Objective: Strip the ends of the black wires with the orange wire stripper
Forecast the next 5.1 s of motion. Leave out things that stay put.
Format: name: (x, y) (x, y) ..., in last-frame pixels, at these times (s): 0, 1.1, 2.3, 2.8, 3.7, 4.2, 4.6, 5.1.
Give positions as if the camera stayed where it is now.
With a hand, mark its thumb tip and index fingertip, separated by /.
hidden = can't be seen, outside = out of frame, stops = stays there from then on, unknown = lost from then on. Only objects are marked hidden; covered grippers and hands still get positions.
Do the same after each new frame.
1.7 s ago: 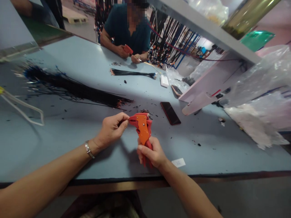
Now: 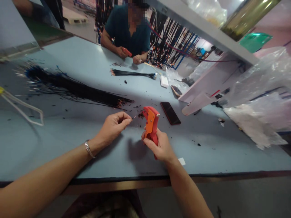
orange wire stripper: (151, 127) (137, 135) (144, 129) (138, 128) (137, 129) (137, 128) (156, 120) (152, 125)
single black wire: (132, 119) hidden (134, 126) hidden hidden hidden (128, 114) (127, 111)
left hand: (133, 120)/(130, 123) (135, 126)/(133, 125) (133, 125)/(131, 129) (138, 125)/(134, 129) (138, 127)/(132, 131) (140, 125)/(130, 130) (130, 116)/(127, 117) (129, 112)/(128, 114)
right hand: (145, 139)/(144, 132) (142, 139)/(141, 127) (141, 139)/(139, 135) (138, 141)/(138, 132) (141, 140)/(142, 134) (141, 138)/(142, 135) (151, 129)/(149, 127) (153, 129)/(144, 128)

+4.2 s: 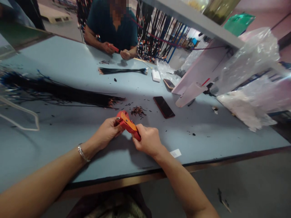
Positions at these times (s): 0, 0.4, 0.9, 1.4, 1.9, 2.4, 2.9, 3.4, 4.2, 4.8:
orange wire stripper: (130, 127) (147, 116) (144, 122) (138, 127) (146, 119) (150, 115) (133, 130) (140, 122) (135, 124) (139, 122)
left hand: (131, 123)/(122, 129) (120, 115)/(118, 116) (119, 111)/(119, 114) (121, 113)/(119, 114) (121, 115)/(121, 114) (118, 112)/(118, 111) (115, 111)/(114, 110) (114, 111)/(112, 109) (118, 112)/(115, 111) (121, 116)/(120, 115)
right hand: (135, 135)/(136, 133) (142, 126)/(141, 123) (145, 125)/(137, 126) (140, 137)/(132, 134) (149, 126)/(140, 124) (152, 114)/(146, 114) (134, 137)/(130, 137) (143, 137)/(133, 125) (139, 139)/(129, 129) (141, 138)/(132, 126)

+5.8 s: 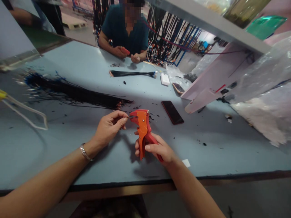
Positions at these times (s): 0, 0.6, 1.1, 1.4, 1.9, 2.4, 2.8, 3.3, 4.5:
orange wire stripper: (143, 130) (144, 132) (145, 132) (143, 132) (145, 132) (144, 133) (143, 134) (151, 126) (144, 132)
right hand: (146, 148)/(137, 136) (147, 149)/(136, 138) (147, 147)/(137, 138) (146, 148)/(137, 139) (145, 145)/(140, 141) (142, 147)/(139, 144) (140, 148)/(140, 147) (150, 137)/(144, 134) (143, 145)/(138, 141)

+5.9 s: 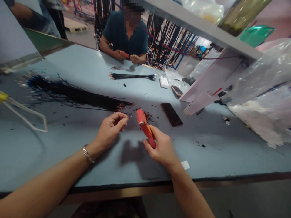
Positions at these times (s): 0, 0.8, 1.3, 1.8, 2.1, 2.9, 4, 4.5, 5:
orange wire stripper: (145, 127) (137, 134) (148, 127) (142, 129) (137, 129) (136, 131) (137, 130) (160, 120) (148, 129)
single black wire: (128, 117) (129, 119) (129, 120) (131, 124) hidden hidden hidden (126, 116) (125, 113)
left hand: (129, 119)/(127, 121) (131, 118)/(129, 121) (129, 121)/(127, 122) (133, 124)/(129, 128) (133, 124)/(129, 130) (133, 127)/(129, 133) (139, 128)/(131, 136) (127, 118)/(127, 118) (126, 116)/(125, 109)
right hand: (145, 140)/(144, 131) (145, 140)/(143, 127) (147, 140)/(140, 133) (139, 141)/(137, 136) (140, 142)/(139, 129) (142, 141)/(141, 126) (143, 141)/(143, 137) (161, 127)/(152, 123) (151, 137)/(142, 133)

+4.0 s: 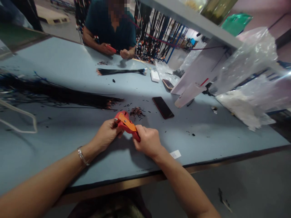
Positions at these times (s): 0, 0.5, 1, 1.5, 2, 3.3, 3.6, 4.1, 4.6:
orange wire stripper: (129, 127) (150, 115) (139, 124) (140, 122) (140, 123) (135, 128) (133, 128) (132, 129) (136, 125)
single black wire: hidden (116, 113) (115, 110) (116, 115) (7, 108) (117, 114) stops
left hand: (130, 124)/(121, 133) (117, 115)/(117, 115) (115, 113)/(115, 106) (116, 115)/(117, 117) (2, 107)/(9, 101) (117, 115)/(116, 114) (115, 116)/(114, 114) (117, 117)/(116, 117) (116, 116)/(116, 114)
right hand: (135, 136)/(135, 132) (152, 121)/(143, 118) (142, 131)/(134, 129) (142, 133)/(134, 128) (142, 132)/(134, 128) (140, 140)/(129, 136) (136, 142)/(126, 137) (133, 142)/(127, 139) (135, 133)/(131, 134)

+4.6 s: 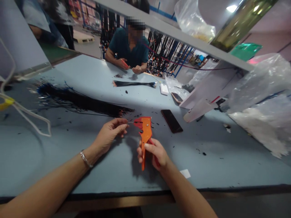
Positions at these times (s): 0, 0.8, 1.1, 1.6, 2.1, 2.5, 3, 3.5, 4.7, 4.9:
orange wire stripper: (146, 136) (141, 139) (151, 130) (146, 137) (143, 138) (143, 137) (142, 139) (142, 140) (144, 137) (141, 138)
left hand: (129, 125)/(128, 123) (131, 125)/(128, 129) (128, 122)/(126, 126) (127, 124)/(125, 127) (129, 126)/(128, 129) (130, 126)/(128, 129) (130, 127)/(128, 130) (130, 127)/(128, 131) (128, 125)/(126, 129) (128, 127)/(126, 131)
right hand: (145, 144)/(141, 145) (145, 148)/(136, 147) (155, 136)/(146, 135) (147, 151)/(138, 146) (143, 150)/(137, 148) (143, 149)/(139, 148) (142, 153)/(137, 150) (139, 153)/(137, 153) (141, 150)/(138, 145) (137, 151)/(136, 147)

